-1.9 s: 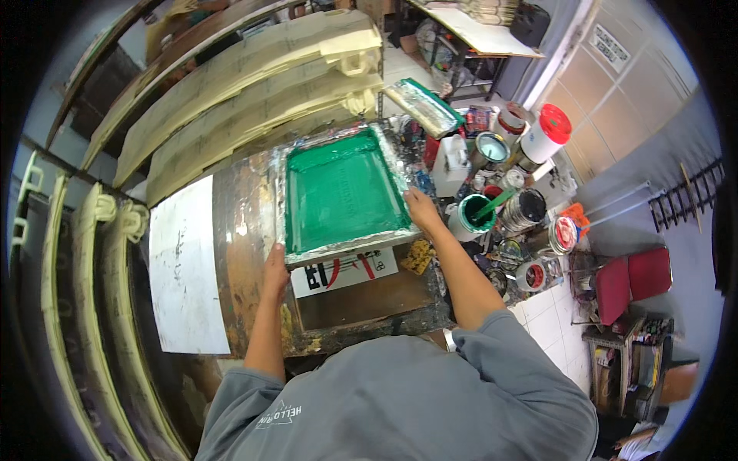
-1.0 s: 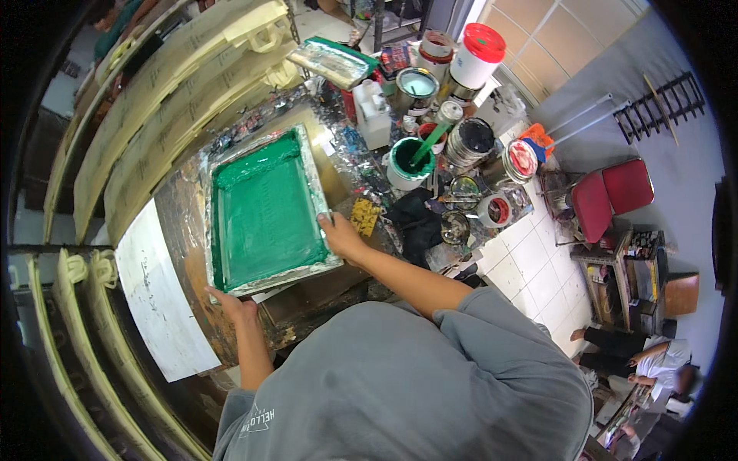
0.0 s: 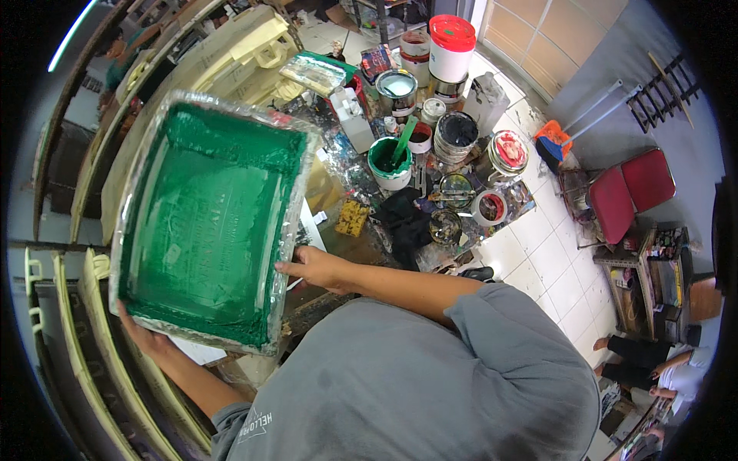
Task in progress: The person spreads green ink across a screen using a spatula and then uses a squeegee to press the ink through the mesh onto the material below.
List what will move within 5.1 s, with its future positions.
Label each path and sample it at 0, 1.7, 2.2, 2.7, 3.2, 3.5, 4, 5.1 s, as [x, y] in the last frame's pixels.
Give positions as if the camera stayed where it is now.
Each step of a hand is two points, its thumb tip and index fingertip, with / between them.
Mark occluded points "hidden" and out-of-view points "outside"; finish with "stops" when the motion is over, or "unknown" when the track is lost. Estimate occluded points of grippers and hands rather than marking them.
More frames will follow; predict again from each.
green-inked screen printing frame: [212, 221] [205, 241] [221, 248] [249, 262] [263, 266] [276, 267] [298, 262] [328, 252]
long green ink spatula: [404, 139] [396, 147] [393, 148] [387, 145] [406, 133] [378, 156] [299, 215] [340, 185]
left hand: [118, 303]/[128, 284] [108, 310]/[102, 302] [144, 278]/[140, 279] [183, 312]/[185, 311] [208, 328]/[213, 326] [228, 336]/[233, 337] [247, 336]/[266, 326] [292, 306]/[307, 312]
right hand: [276, 267]/[278, 270] [407, 132]/[404, 125] [407, 131]/[404, 124] [401, 123]/[398, 120] [446, 122]/[458, 111] [429, 162]/[437, 156] [324, 216]/[331, 211] [366, 206]/[364, 195]

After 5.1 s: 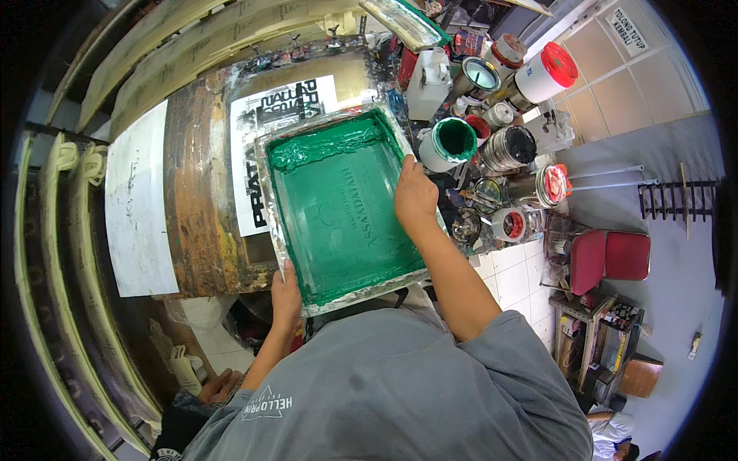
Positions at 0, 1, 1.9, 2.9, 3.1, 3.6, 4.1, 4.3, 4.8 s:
green-inked screen printing frame: [345, 210] [340, 206] [344, 204] [361, 211] stops
long green ink spatula: [395, 145] [375, 162] [355, 147] [479, 165] [487, 164] [486, 170] [510, 167] [500, 153] [500, 164]
right hand: [407, 177]/[409, 165] [383, 180]/[384, 164] [379, 180]/[374, 162] [493, 215]/[492, 193] [506, 200]/[508, 181] [513, 208]/[506, 184] [549, 212]/[550, 184] [541, 200]/[536, 179] [521, 210]/[519, 192]

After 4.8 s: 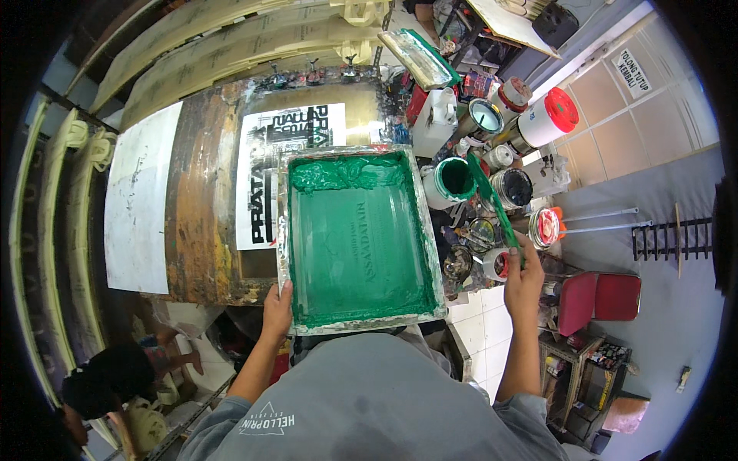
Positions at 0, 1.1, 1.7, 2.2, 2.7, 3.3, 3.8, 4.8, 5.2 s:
long green ink spatula: [496, 205] [341, 195] [335, 188] [398, 187] [484, 202] [483, 214] [501, 205] [395, 186] [333, 193]
right hand: [512, 251]/[512, 234] [354, 222]/[355, 209] [352, 221]/[349, 209] [410, 231]/[406, 217] [501, 245]/[500, 225] [504, 258]/[500, 231] [528, 248]/[527, 228] [398, 220]/[404, 204] [339, 221]/[342, 207]

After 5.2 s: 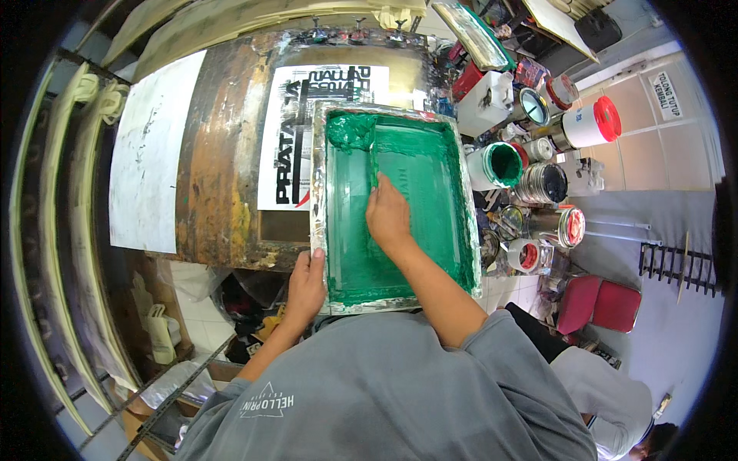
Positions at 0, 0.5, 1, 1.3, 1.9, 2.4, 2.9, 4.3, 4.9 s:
long green ink spatula: [374, 159] [366, 154] [378, 151] [413, 161] [528, 188] [526, 209] [538, 197] [353, 167] [352, 161]
left hand: [318, 251]/[320, 264] [320, 250]/[320, 260] [319, 250]/[319, 258] [313, 246]/[318, 257] [304, 243]/[314, 251] [299, 243]/[307, 246] [302, 243]/[309, 245] [319, 251]/[319, 268] [321, 250]/[318, 262]
right hand: [376, 190]/[381, 175] [382, 183]/[383, 169] [399, 186]/[396, 173] [431, 206]/[428, 190] [545, 234]/[550, 213] [540, 259]/[540, 232] [554, 245]/[556, 228] [357, 197]/[361, 181] [356, 189]/[361, 173]

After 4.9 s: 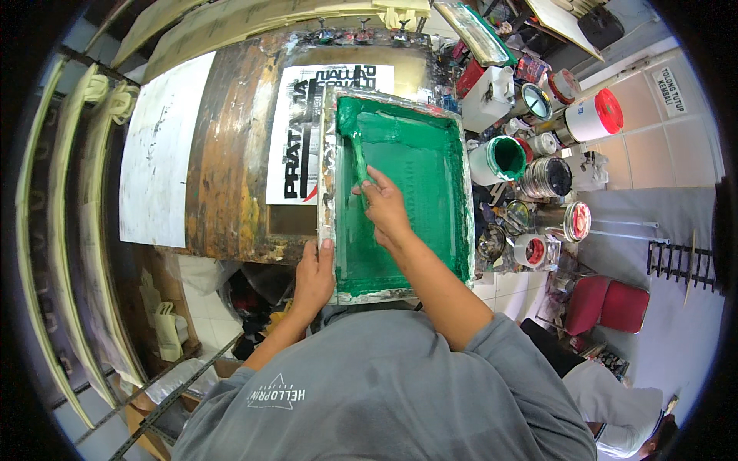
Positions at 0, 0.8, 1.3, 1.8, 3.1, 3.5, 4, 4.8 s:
long green ink spatula: [359, 156] [491, 177] [538, 179] [536, 200] [454, 160] [428, 163] [356, 162] [356, 148]
left hand: [327, 241]/[325, 254] [315, 237]/[321, 247] [311, 236]/[319, 242] [309, 235]/[317, 242] [323, 239]/[330, 257] stops
right hand: [363, 182]/[367, 168] [498, 228]/[496, 209] [560, 208]/[557, 188] [557, 245]/[552, 221] [455, 201]/[460, 184] [432, 196]/[439, 180] [362, 190]/[366, 177] [366, 180]/[367, 168]

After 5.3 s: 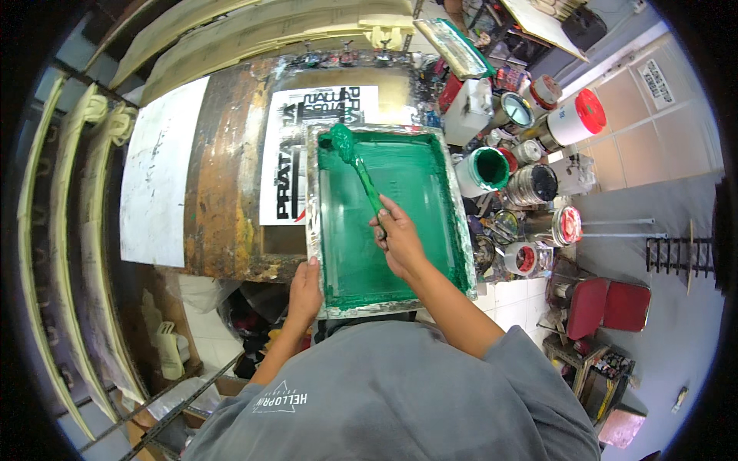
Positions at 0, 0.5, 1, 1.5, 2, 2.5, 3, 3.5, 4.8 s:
long green ink spatula: [361, 173] [519, 194] [508, 202] [534, 200] [437, 173] [433, 166] [356, 172] [338, 175] [371, 179]
left hand: [312, 261]/[318, 271] [303, 257]/[314, 263] [299, 257]/[308, 258] [301, 257]/[310, 258] [307, 260]/[319, 267] [315, 260]/[323, 275] [314, 257]/[321, 272] stops
right hand: [380, 213]/[380, 199] [537, 244]/[535, 226] [527, 243]/[522, 218] [583, 233]/[573, 214] [451, 208]/[452, 187] [429, 200]/[438, 181] [364, 201]/[366, 184] [346, 204]/[351, 186] [391, 225]/[392, 207]

